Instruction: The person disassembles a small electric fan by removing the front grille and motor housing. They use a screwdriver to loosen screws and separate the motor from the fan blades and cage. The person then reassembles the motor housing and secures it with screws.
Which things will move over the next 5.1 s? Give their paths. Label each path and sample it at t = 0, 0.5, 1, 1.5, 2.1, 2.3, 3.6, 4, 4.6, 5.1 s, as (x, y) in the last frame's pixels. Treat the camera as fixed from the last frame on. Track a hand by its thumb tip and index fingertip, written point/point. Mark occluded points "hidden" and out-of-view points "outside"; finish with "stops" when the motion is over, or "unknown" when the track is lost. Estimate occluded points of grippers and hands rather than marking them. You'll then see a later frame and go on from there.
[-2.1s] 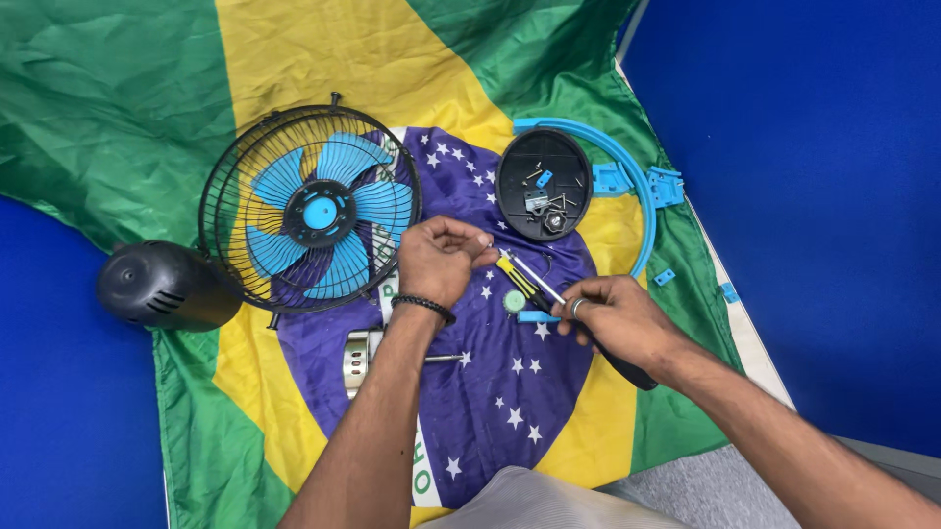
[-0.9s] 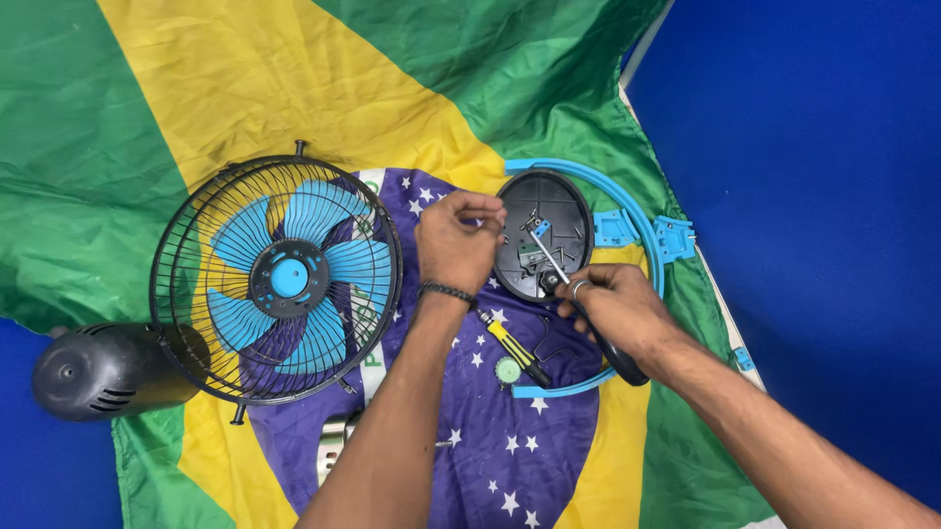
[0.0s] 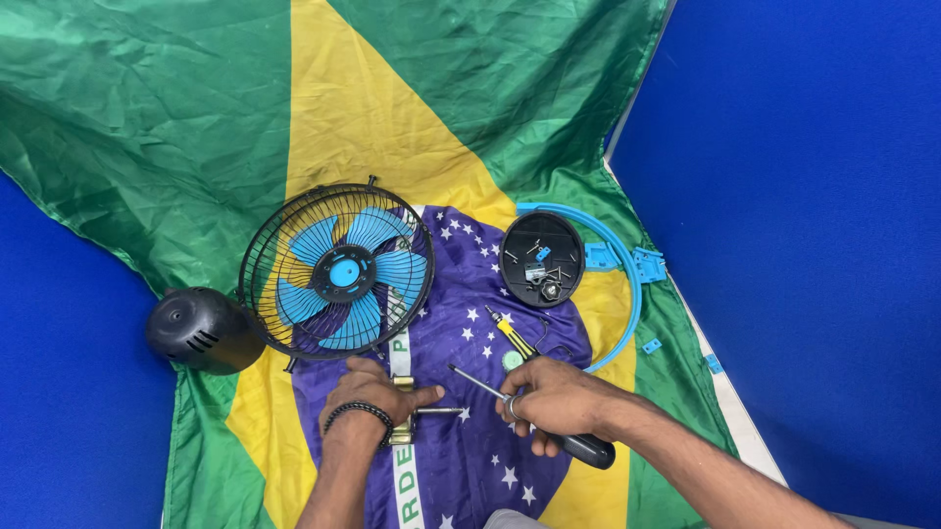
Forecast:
black-handled screwdriver: (526, 410) (528, 403) (508, 415) (501, 412) (496, 417) (497, 414) (486, 425) stops
metal fan motor: (391, 410) (412, 393) (395, 374) (408, 374) (408, 374) (409, 375) (402, 375) (402, 373) (402, 377) (402, 382)
left hand: (444, 393)/(345, 358) (428, 388)/(410, 361) (426, 398)/(383, 349) (429, 393)/(404, 348) (426, 395)/(409, 347) (427, 397)/(409, 348) (421, 398)/(404, 352) (425, 398)/(404, 350) (421, 397)/(398, 356) (418, 403)/(397, 354)
right hand: (517, 408)/(506, 418) (517, 399)/(504, 410) (477, 409)/(473, 402) (470, 405)/(467, 399) (471, 407)/(467, 411) (474, 406)/(467, 409) (487, 438)/(463, 419) (489, 434)/(469, 395) (486, 405)/(491, 441) (480, 445)/(497, 416)

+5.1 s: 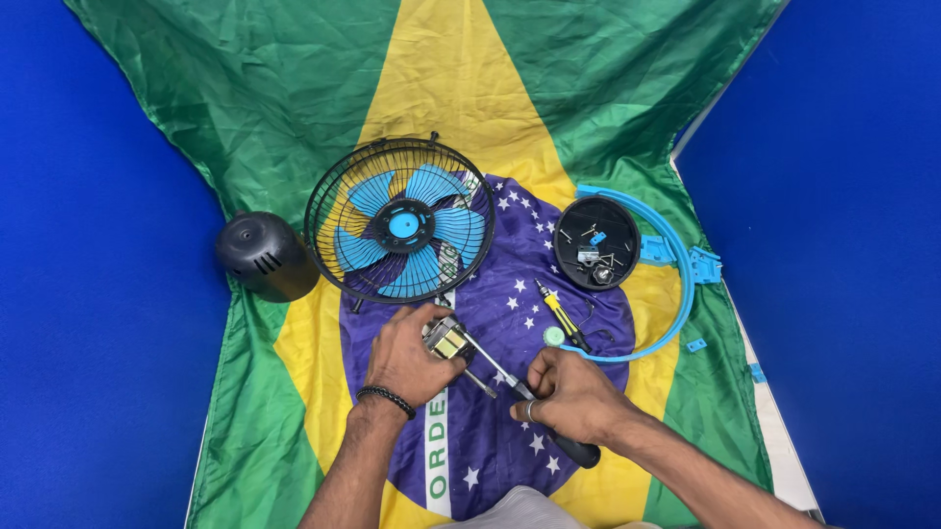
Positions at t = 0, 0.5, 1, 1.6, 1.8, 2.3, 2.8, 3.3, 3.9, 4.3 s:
metal fan motor: (445, 341) (441, 341) (440, 343) (444, 347) (443, 348) (437, 352) (440, 360) (443, 366) (448, 362) (449, 358)
left hand: (460, 363)/(447, 313) (451, 366)/(442, 315) (453, 374)/(439, 321) (457, 377)/(447, 320) (457, 377)/(445, 316) (450, 378)/(438, 320) (438, 325)/(446, 316) (445, 331)/(445, 323) (453, 324)/(448, 319) (463, 314)/(448, 317)
right hand: (514, 413)/(534, 390) (525, 402)/(522, 415) (518, 402)/(516, 416) (517, 419)/(518, 404) (514, 394)/(515, 409) (519, 388)/(519, 412) (518, 405)/(521, 399) (527, 423)/(543, 400) (534, 391)/(522, 394) (529, 413)/(522, 401)

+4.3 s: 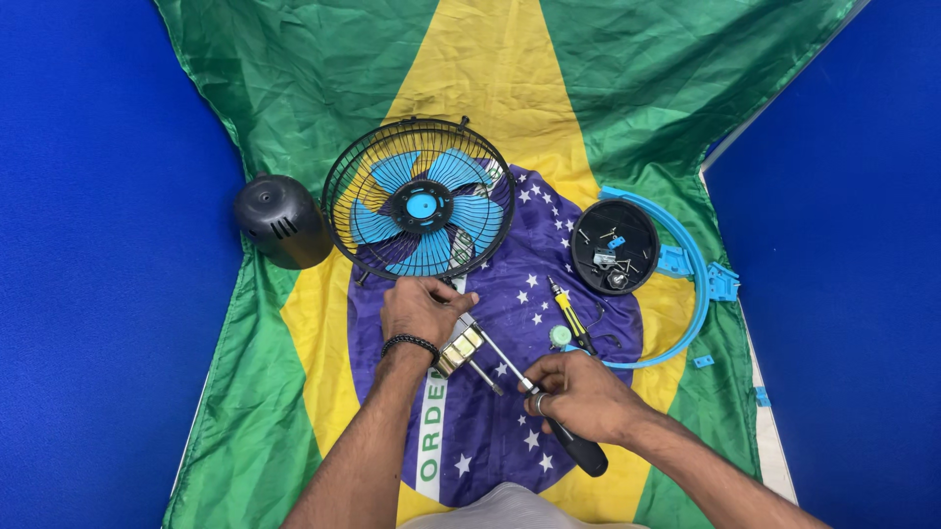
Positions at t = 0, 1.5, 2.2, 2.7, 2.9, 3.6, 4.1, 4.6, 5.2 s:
black-handled screwdriver: (535, 394) (536, 394) (541, 400) (545, 357) (524, 337) (522, 341) (535, 325) (576, 338) (642, 335)
small metal screw: hidden hidden hidden hidden hidden hidden (500, 319) (540, 323) (609, 286)
left hand: (474, 303)/(459, 305) (470, 308)/(461, 305) (463, 301)/(456, 302) (465, 302)/(457, 300) (468, 306)/(457, 304) (473, 307)/(459, 306) (499, 305)/(496, 313) (533, 320)/(537, 322) (598, 282)/(605, 277)
right hand: (531, 409)/(525, 396) (528, 396)/(523, 399) (525, 426)/(544, 399) (509, 352)/(506, 354) (490, 335)/(491, 332) (494, 339)/(497, 349) (504, 327)/(506, 324) (537, 332)/(544, 330) (632, 333)/(622, 318)

